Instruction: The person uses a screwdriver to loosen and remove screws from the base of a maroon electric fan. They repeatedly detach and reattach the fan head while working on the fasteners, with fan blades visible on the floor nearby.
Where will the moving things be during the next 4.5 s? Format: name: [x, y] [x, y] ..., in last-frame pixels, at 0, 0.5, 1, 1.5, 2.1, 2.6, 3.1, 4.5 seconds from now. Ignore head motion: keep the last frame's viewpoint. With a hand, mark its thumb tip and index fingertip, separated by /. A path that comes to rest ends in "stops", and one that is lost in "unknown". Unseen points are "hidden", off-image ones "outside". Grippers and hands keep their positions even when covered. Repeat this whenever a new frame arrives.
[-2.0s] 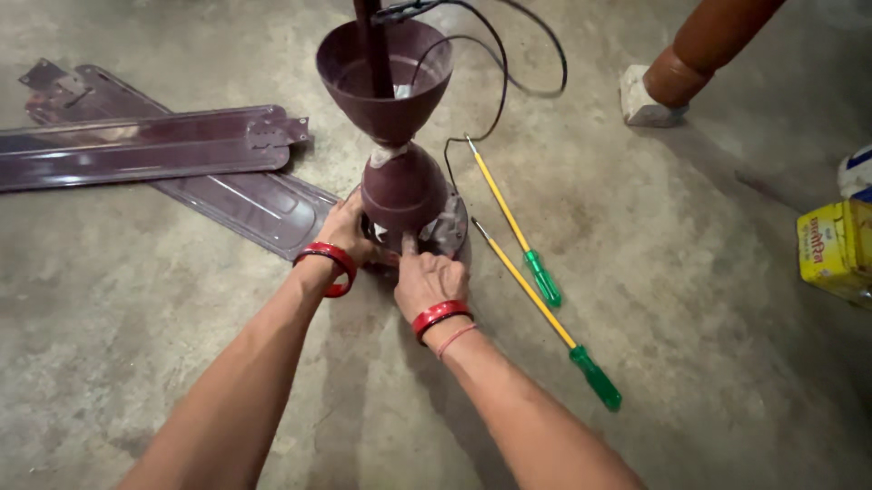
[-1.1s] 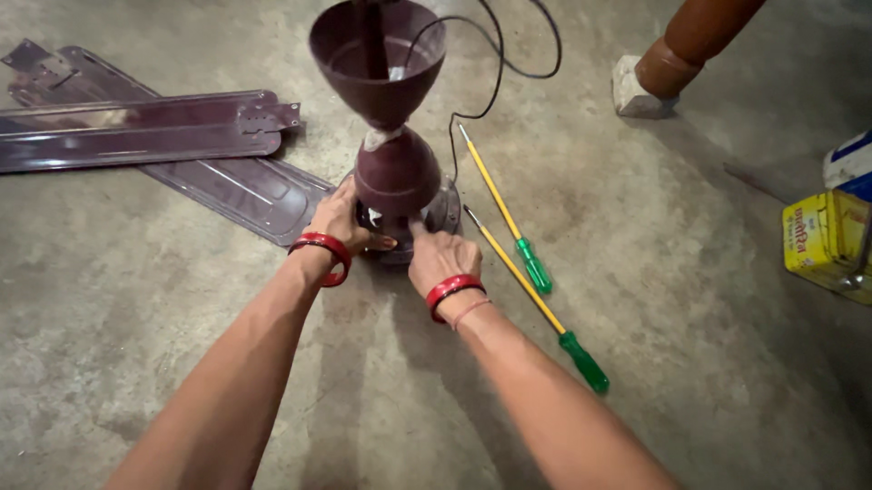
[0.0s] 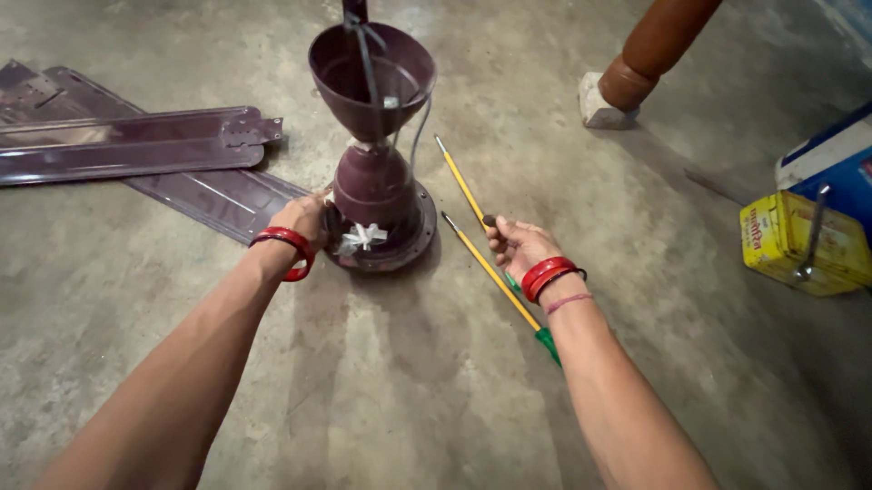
left hand: [327, 235]/[332, 204] [378, 265]/[367, 254] [418, 267]/[422, 244] [428, 243]/[431, 239] [458, 214]/[466, 221] [442, 187]/[451, 209] [454, 190]/[460, 209] [435, 144]/[473, 151]
right hand: [502, 219]/[490, 222] [492, 242]/[479, 232] [473, 288]/[461, 257] [476, 274]/[464, 252] [463, 278]/[456, 232] [449, 276]/[436, 228] [458, 266]/[448, 242] [490, 210]/[472, 192]

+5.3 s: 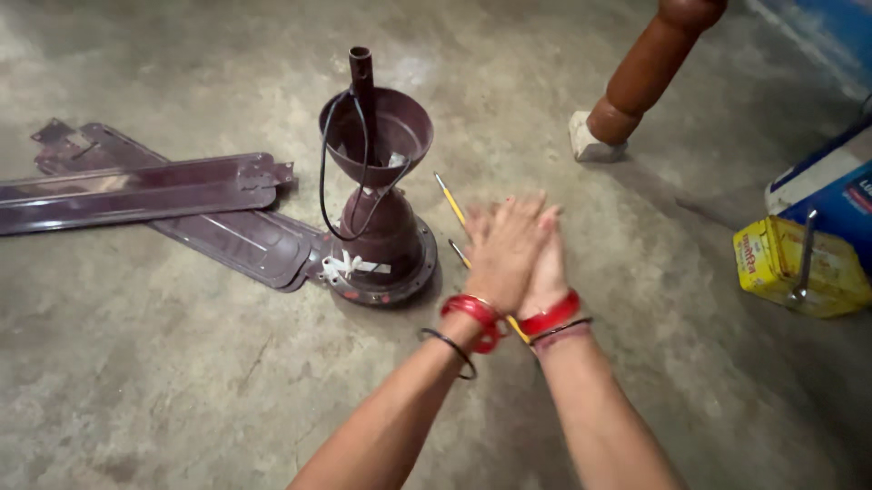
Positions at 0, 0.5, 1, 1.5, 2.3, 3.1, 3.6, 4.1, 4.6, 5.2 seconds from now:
maroon ceiling fan motor with downrod: [376, 207] [376, 207] [374, 193] [370, 199] [367, 204] [365, 203] [364, 203] [370, 205] [370, 204] [403, 203]
yellow screwdriver with green handle: [458, 214] [458, 214] [458, 214] [523, 214] [523, 266] [505, 284] [493, 282] [484, 288] [481, 286] [424, 220]
left hand: [553, 224]/[548, 185] [480, 223]/[470, 227] [405, 179]/[359, 164] [391, 167]/[371, 171] [393, 178]/[380, 171] [391, 178]/[378, 172] [391, 180]/[378, 171] [394, 180]/[379, 176] [397, 180]/[382, 175] [420, 189]/[402, 189]
right hand: [554, 212]/[512, 197] [495, 300]/[520, 276] [499, 303]/[519, 283] [533, 233]/[537, 227] [571, 312]/[562, 288] [582, 324]/[561, 299] [576, 316]/[559, 292] [575, 321]/[554, 297] [573, 309]/[550, 290] [504, 213]/[491, 211]

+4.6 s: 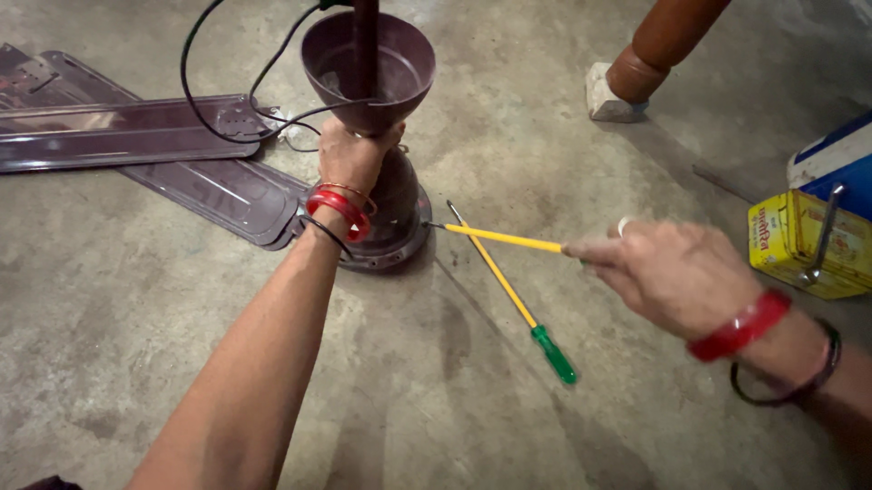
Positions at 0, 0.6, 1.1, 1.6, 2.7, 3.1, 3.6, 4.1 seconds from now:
maroon ceiling fan motor with downrod: [373, 152] [409, 153] [421, 154] [418, 154] [430, 179] [435, 153] [454, 163] [458, 165]
yellow screwdriver with green handle: [534, 244] [469, 184] [492, 190] [452, 221] [444, 229] [459, 212] [482, 190] [493, 180]
left hand: [403, 125]/[386, 120] [429, 137]/[408, 137] [436, 131]/[420, 125] [427, 175]/[425, 138] [400, 211]/[393, 146] [405, 213]/[396, 154] [398, 246]/[407, 157] [409, 245]/[411, 163]
right hand: [592, 272]/[568, 251] [526, 164]/[510, 161] [529, 176]/[514, 176] [489, 193]/[494, 191] [516, 241]/[476, 221] [536, 214]/[490, 199] [545, 199]/[504, 179] [560, 178]/[527, 172]

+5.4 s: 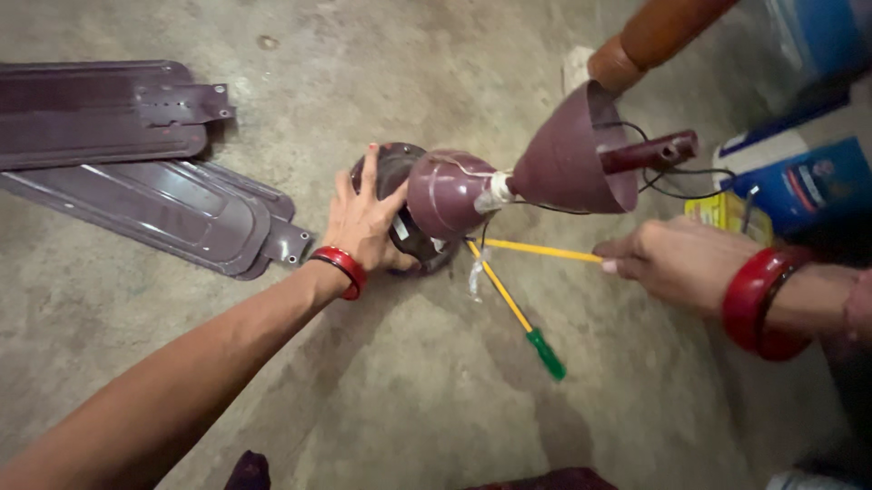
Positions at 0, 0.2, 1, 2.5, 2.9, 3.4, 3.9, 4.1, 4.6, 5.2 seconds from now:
maroon ceiling fan motor with downrod: [481, 191] [485, 191] [470, 205] [473, 208] [457, 185] [463, 185] [454, 191] stops
yellow screwdriver with green handle: [572, 255] [574, 240] [569, 244] [585, 278] [647, 300] [729, 355] [649, 337] [631, 334] [640, 337] [649, 336]
left hand: [412, 273]/[425, 175] [410, 272]/[425, 177] [398, 272]/[420, 181] [396, 278]/[410, 186] [402, 277]/[382, 185] [391, 284]/[375, 188] [404, 284]/[352, 182] stops
right hand: [603, 259]/[608, 259] [622, 236]/[626, 248] [650, 250]/[589, 222] [648, 305]/[633, 262] [715, 293]/[691, 288] [846, 334]/[801, 357] [723, 319]/[692, 339] [692, 318]/[669, 337] [703, 321]/[677, 340] [714, 311]/[689, 329]

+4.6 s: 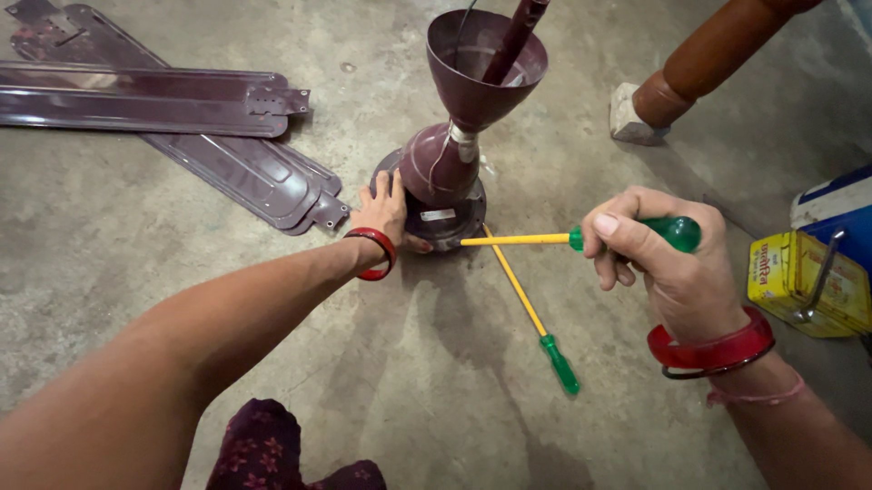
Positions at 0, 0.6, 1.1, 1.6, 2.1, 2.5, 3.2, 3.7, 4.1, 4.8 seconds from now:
maroon ceiling fan motor with downrod: [452, 150] [452, 152] [451, 151] [451, 152] [460, 163] [487, 138] [487, 138] [468, 141] [464, 146] [463, 156]
yellow screwdriver with green handle: [563, 238] [584, 253] [573, 239] [572, 242] [532, 205] [536, 191] [539, 186] [530, 186] [527, 190] [505, 238]
left hand: [425, 256]/[396, 169] [426, 256]/[395, 169] [425, 255]/[394, 169] [424, 254]/[394, 168] [420, 242]/[398, 186] [521, 210]/[517, 179] [508, 187]/[498, 152] [472, 150]/[470, 128] [473, 161]/[473, 132] [489, 180]/[494, 152]
right hand: [608, 221]/[596, 245] [633, 227]/[619, 250] [624, 217]/[610, 238] [616, 221]/[604, 245] [545, 170]/[557, 194] [539, 146]/[550, 173] [579, 127]/[566, 117] [558, 168]/[569, 137] [580, 179]/[563, 163] [568, 251]/[569, 239]

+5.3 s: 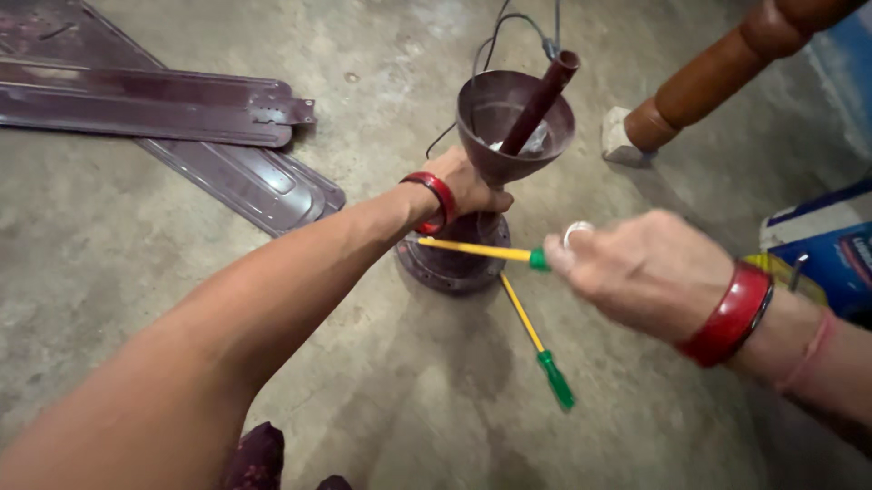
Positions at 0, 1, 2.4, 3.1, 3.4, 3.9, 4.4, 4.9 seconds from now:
maroon ceiling fan motor with downrod: [480, 188] [499, 171] [492, 188] [495, 187] [492, 186] [497, 187] [491, 185] [488, 185]
yellow screwdriver with green handle: [515, 255] [635, 243] [640, 284] [633, 284] [634, 283] [636, 283] [638, 282] [630, 281]
left hand: [504, 204]/[499, 185] [493, 188]/[468, 122] [445, 251]/[467, 189] [447, 253]/[481, 198] [446, 253]/[479, 203] [448, 253]/[484, 204] [448, 251]/[463, 187] [447, 248]/[468, 193]
right hand: [581, 273]/[563, 250] [672, 274]/[669, 246] [684, 317]/[679, 283] [678, 320]/[671, 285] [681, 318]/[675, 282] [684, 316]/[674, 279] [685, 316]/[676, 279] [691, 320]/[667, 280]

